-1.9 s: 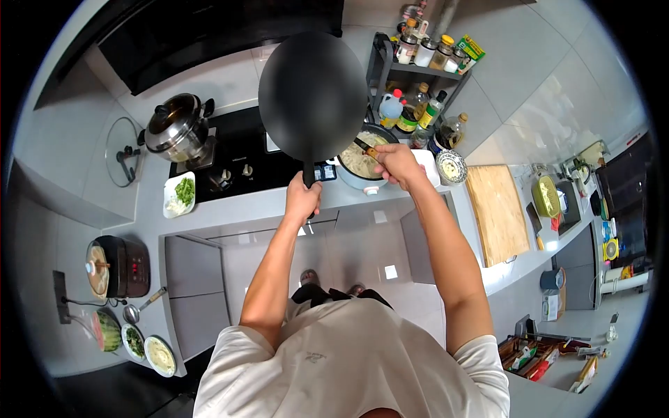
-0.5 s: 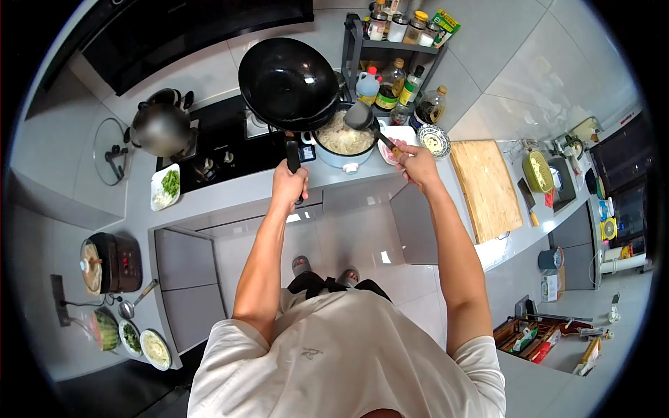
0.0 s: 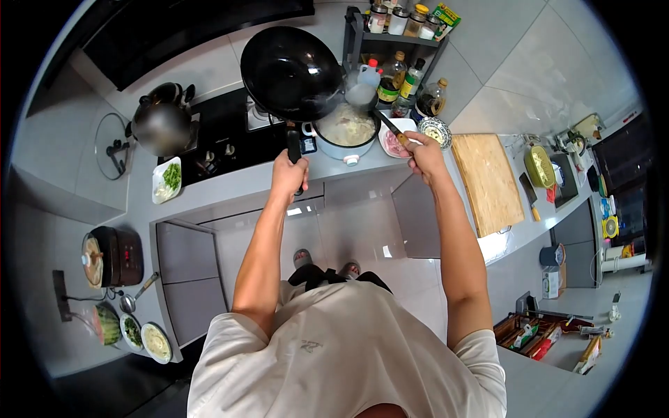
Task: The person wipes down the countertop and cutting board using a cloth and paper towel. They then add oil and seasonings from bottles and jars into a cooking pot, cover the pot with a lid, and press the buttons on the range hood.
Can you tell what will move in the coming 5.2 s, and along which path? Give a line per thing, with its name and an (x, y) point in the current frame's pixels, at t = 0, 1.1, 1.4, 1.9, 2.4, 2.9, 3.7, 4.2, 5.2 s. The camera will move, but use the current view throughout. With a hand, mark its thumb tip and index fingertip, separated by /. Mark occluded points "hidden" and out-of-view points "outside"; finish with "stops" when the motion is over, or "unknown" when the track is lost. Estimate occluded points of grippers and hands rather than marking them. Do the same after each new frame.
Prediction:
black wok: (292, 75) (303, 73) (295, 75) (286, 79) (292, 76) (296, 76) (290, 77) (292, 74) (259, 79)
spatula with wooden handle: (380, 116) (343, 117) (358, 111) (376, 125) (379, 126) (382, 122) (377, 110) (351, 100) (290, 82)
left hand: (307, 159)/(303, 159) (312, 162)/(307, 161) (307, 160)/(303, 161) (302, 163)/(297, 163) (307, 161)/(303, 162) (310, 161)/(306, 163) (304, 161)/(299, 163) (302, 159)/(299, 161) (265, 138)/(261, 140)
right hand: (408, 145)/(403, 136) (377, 128)/(370, 125) (393, 131)/(387, 126) (401, 143)/(394, 136) (406, 145)/(398, 137) (408, 144)/(404, 139) (407, 136)/(402, 128) (379, 120)/(376, 114) (307, 101)/(308, 93)

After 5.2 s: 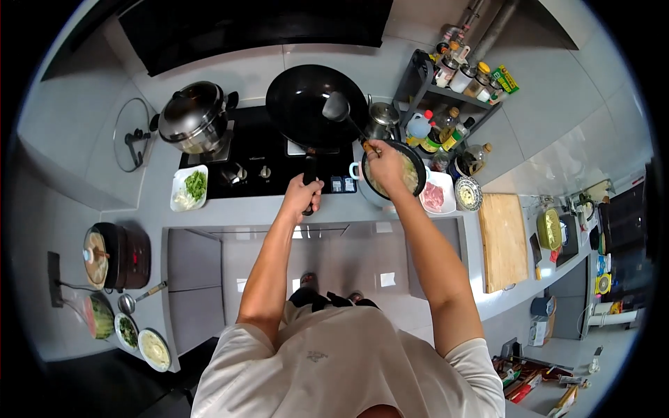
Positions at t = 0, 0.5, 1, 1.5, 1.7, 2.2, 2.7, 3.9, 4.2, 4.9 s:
spatula with wooden handle: (350, 121) (331, 122) (319, 128) (322, 135) stops
dark sauce bottle with blue label: (471, 161) (471, 161) (471, 161) (471, 161) (471, 161) (471, 161) (472, 158) (453, 186) (445, 194) (439, 191)
left hand: (322, 183)/(318, 184) (314, 167)/(311, 167) (310, 163)/(307, 169) (313, 160)/(296, 144) (358, 147)/(354, 125) (457, 164)/(463, 153) (475, 156)/(478, 143) (442, 159)/(452, 150) (427, 164)/(431, 150) (401, 177)/(398, 163)
right hand: (371, 151)/(371, 142) (338, 159)/(334, 141) (326, 162)/(328, 146) (347, 160)/(352, 150) (391, 161)/(396, 154) (478, 171)/(483, 168) (477, 162)/(479, 162) (455, 180)/(456, 170) (448, 187)/(450, 179) (440, 182)/(442, 175)

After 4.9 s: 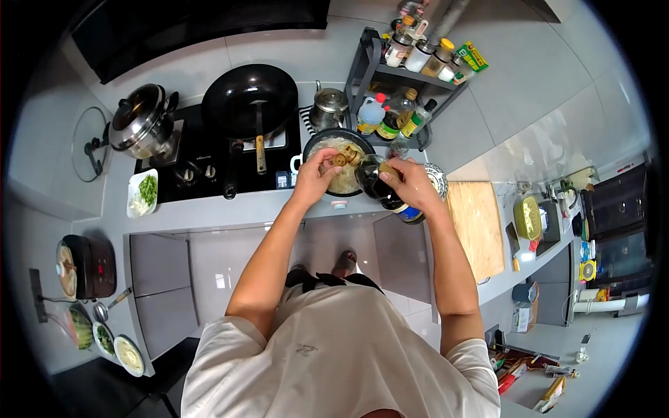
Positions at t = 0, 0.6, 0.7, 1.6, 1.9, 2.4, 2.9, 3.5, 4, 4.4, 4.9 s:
dark sauce bottle with blue label: (384, 185) (380, 179) (379, 178) (379, 174) (380, 173) (383, 172) (390, 174) (395, 176) (397, 173) (403, 168) (399, 174)
left hand: (339, 171)/(335, 155) (339, 169)/(336, 153) (339, 168)/(335, 153) (340, 167)/(337, 152) (339, 166)/(337, 151) (333, 144)/(340, 132) (338, 138)/(347, 132) (354, 131)/(353, 131) (368, 138)/(367, 128) (377, 138)/(385, 125) (361, 129)/(362, 121)
right hand: (383, 175)/(386, 167) (377, 172)/(381, 164) (376, 171)/(379, 164) (376, 167)/(377, 161) (375, 166)/(378, 159) (381, 155)/(385, 152) (389, 158)/(394, 154) (392, 162)/(398, 157) (396, 162)/(401, 156) (403, 161)/(407, 155) (398, 164)/(403, 158)

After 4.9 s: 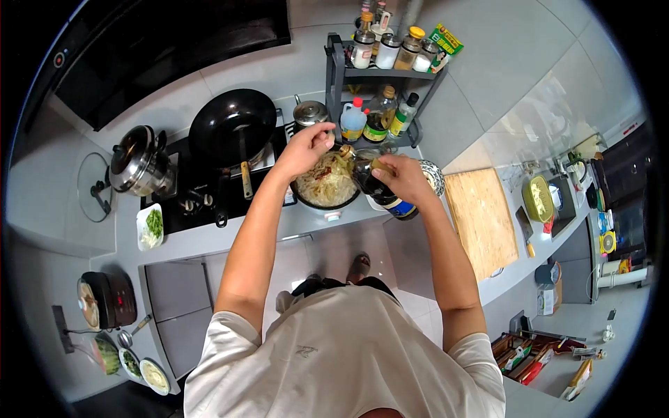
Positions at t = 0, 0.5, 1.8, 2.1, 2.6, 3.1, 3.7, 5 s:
dark sauce bottle with blue label: (377, 182) (373, 184) (367, 181) (367, 182) (367, 182) (375, 189) (376, 186) (427, 128)
left hand: (331, 142)/(332, 133) (325, 174)/(323, 159) (321, 177)/(319, 161) (321, 177)/(319, 162) (322, 177)/(320, 161) (318, 169)/(330, 159) (331, 150)/(333, 150) (402, 147)/(408, 134)
right hand: (375, 172)/(380, 165) (367, 177)/(369, 169) (358, 176)/(361, 167) (359, 178)/(361, 168) (359, 178)/(362, 169) (369, 181)/(372, 172) (370, 175)/(378, 169) (440, 133)/(445, 132)

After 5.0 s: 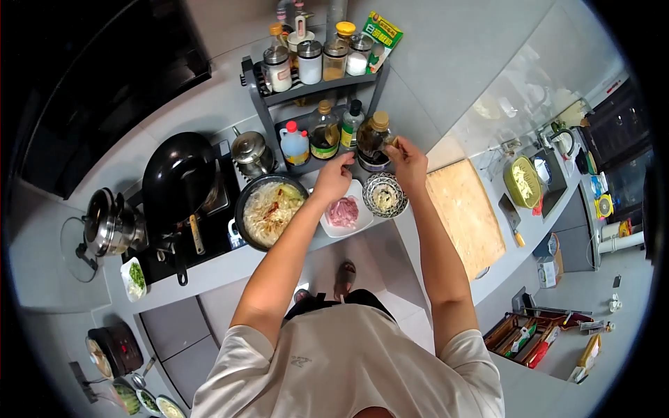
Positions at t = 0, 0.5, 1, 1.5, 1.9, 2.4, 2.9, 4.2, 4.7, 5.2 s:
dark sauce bottle with green and yellow label: (324, 131) (324, 131) (324, 131) (324, 129) (330, 121) (314, 214) (295, 236) (288, 226) stops
left hand: (345, 171)/(351, 153) (355, 174)/(359, 153) (335, 170)/(338, 149) (307, 162)/(307, 140) (305, 153)/(302, 132) (274, 193)/(284, 175) (249, 195)/(241, 206) (259, 229)/(252, 210) stops
right hand: (387, 147)/(393, 143) (385, 152)/(389, 147) (360, 159)/(364, 149) (327, 131)/(333, 134) (342, 127)/(343, 121) (321, 197)/(322, 182) (294, 224)/(296, 211) (289, 225)/(289, 212) (289, 223)/(287, 209) (286, 223)/(285, 208)

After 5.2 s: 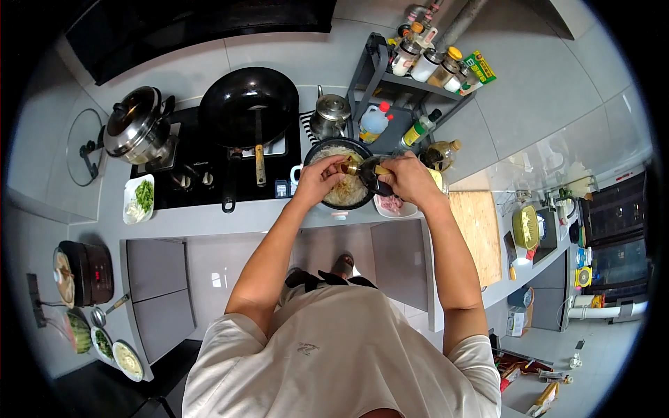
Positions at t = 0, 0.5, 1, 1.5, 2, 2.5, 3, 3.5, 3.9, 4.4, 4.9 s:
dark sauce bottle with green and yellow label: (383, 179) (385, 180) (403, 188) (407, 186) (424, 179) (442, 127) (425, 115) (415, 118) stops
small glass jar of dried chilies: (403, 159) (403, 159) (403, 159) (403, 159) (403, 159) (403, 159) (403, 159) (403, 159) (403, 155) (476, 78) (465, 43)
left hand: (342, 178)/(343, 158) (338, 167)/(340, 153) (350, 154)/(352, 142) (366, 149)/(362, 144) (384, 140)/(396, 125) (386, 148)/(396, 132) (389, 148)/(396, 134) (385, 157)/(392, 143) (392, 155)/(398, 143) (443, 82)/(452, 63) (440, 57)/(443, 34)
right hand: (384, 179)/(385, 167) (383, 174)/(386, 166) (393, 183)/(396, 174) (394, 178)/(396, 170) (404, 170)/(410, 157) (434, 133)/(439, 132) (419, 127)/(420, 122) (407, 136)/(413, 130) (400, 160)/(405, 147) (482, 74)/(493, 65) (460, 41)/(469, 33)

